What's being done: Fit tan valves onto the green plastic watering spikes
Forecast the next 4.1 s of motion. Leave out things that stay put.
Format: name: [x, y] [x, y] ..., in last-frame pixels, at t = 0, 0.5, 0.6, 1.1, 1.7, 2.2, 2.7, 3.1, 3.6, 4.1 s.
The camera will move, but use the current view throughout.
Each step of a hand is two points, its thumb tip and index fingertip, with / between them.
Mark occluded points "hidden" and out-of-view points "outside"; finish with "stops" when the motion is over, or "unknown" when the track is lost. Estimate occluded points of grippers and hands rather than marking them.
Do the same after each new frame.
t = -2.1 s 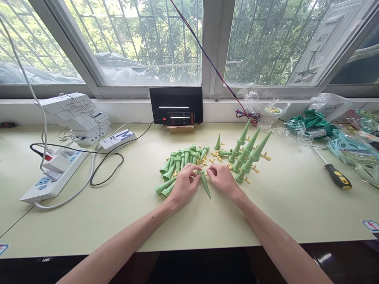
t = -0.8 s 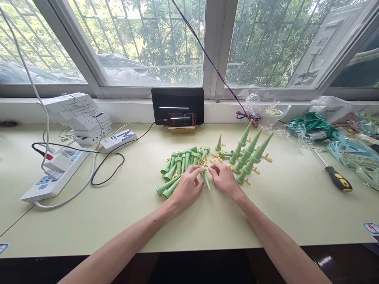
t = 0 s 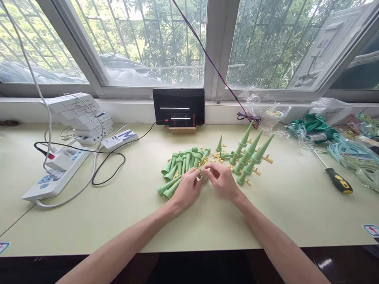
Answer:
green watering spike: [204, 175] [203, 179] [205, 178] [221, 138] stops
left hand: [204, 177]/[203, 183] [205, 183]/[205, 183] [205, 185]/[208, 179] [206, 187]/[211, 183] [208, 189]/[212, 189] stops
right hand: [204, 170]/[204, 173] [203, 174]/[205, 179] [205, 172]/[208, 178] [220, 131]/[220, 139] [222, 129]/[222, 134] [221, 131]/[222, 131] [210, 148]/[210, 150] [212, 163]/[210, 165] [209, 165]/[205, 166] [207, 163]/[205, 155]

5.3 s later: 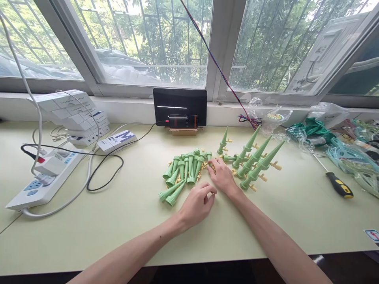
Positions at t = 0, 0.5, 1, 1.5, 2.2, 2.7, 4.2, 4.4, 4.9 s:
green watering spike: [208, 159] [210, 160] [212, 160] [212, 160] [192, 169] [190, 171] [203, 185] stops
left hand: [213, 196]/[217, 198] [212, 194]/[216, 198] [212, 195]/[216, 198] [214, 189]/[217, 191] [192, 165]/[189, 167] [187, 162]/[187, 163] [203, 173]/[203, 172] stops
right hand: [209, 166]/[207, 165] [211, 165]/[211, 164] [215, 162]/[214, 163] [220, 160]/[217, 159] [202, 175]/[200, 173] [200, 176]/[198, 177] [215, 165]/[211, 161] [214, 165]/[211, 161] [212, 167]/[210, 163]

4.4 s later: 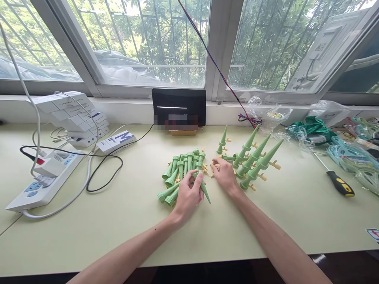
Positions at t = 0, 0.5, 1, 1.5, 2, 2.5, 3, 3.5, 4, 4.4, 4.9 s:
tan plastic valve: hidden [211, 166] [212, 166] [212, 163] [206, 167] [205, 167] [204, 168] stops
left hand: [202, 173]/[203, 173] [203, 174]/[203, 174] [204, 174]/[204, 174] [204, 174]/[204, 173] [201, 172]/[202, 172] [203, 173]/[201, 173] [203, 172]/[201, 174] [202, 171]/[199, 174] [199, 169]/[196, 173] stops
right hand: [213, 165]/[211, 161] [212, 166]/[209, 163] [213, 164]/[211, 167] [212, 160]/[212, 164] [207, 165]/[209, 170] [207, 164]/[210, 170] [206, 166]/[209, 171] [205, 167]/[208, 172] [204, 169]/[207, 174] [202, 171]/[207, 175] [203, 173]/[207, 177]

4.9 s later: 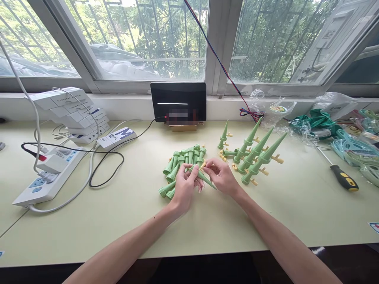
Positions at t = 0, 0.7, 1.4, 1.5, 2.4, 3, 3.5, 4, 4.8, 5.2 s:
right hand: [203, 168]/[207, 172] [203, 167]/[206, 172] [205, 165]/[205, 167] [204, 165]/[205, 168] [204, 165]/[212, 180] [202, 168]/[203, 172] [204, 167]/[210, 179] [203, 167]/[203, 172] stops

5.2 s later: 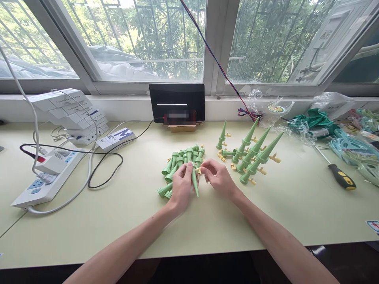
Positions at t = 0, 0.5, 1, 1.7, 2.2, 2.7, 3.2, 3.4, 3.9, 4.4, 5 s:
left hand: [193, 162]/[197, 168] [198, 165]/[199, 166] [195, 162]/[198, 168] [194, 164]/[197, 169] [199, 166]/[199, 165] [194, 163]/[196, 170] [194, 164]/[197, 171] [197, 165]/[199, 168] [199, 166]/[201, 170] [197, 163]/[198, 177] [197, 163]/[200, 174]
right hand: [201, 168]/[201, 171] [203, 166]/[210, 179] [202, 166]/[206, 176] [199, 169]/[201, 176] [201, 168]/[209, 182] [201, 167]/[205, 179] [200, 171]/[204, 181] [200, 169]/[206, 182] [201, 166]/[208, 184] [203, 165]/[210, 179] [202, 166]/[207, 179]

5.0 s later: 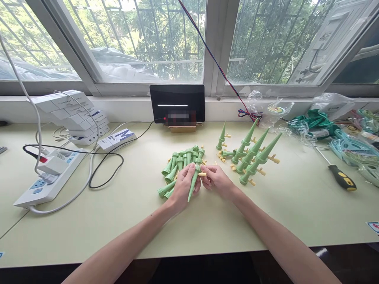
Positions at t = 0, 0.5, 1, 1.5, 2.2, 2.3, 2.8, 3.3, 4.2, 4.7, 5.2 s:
right hand: [201, 166]/[207, 180] [200, 167]/[204, 183] [198, 171]/[205, 185] [197, 173]/[207, 185] [199, 171]/[202, 173] [200, 171]/[203, 171] [197, 178]/[203, 177] [197, 180]/[204, 181] [197, 181]/[206, 183] [198, 179]/[203, 185] [197, 178]/[202, 186]

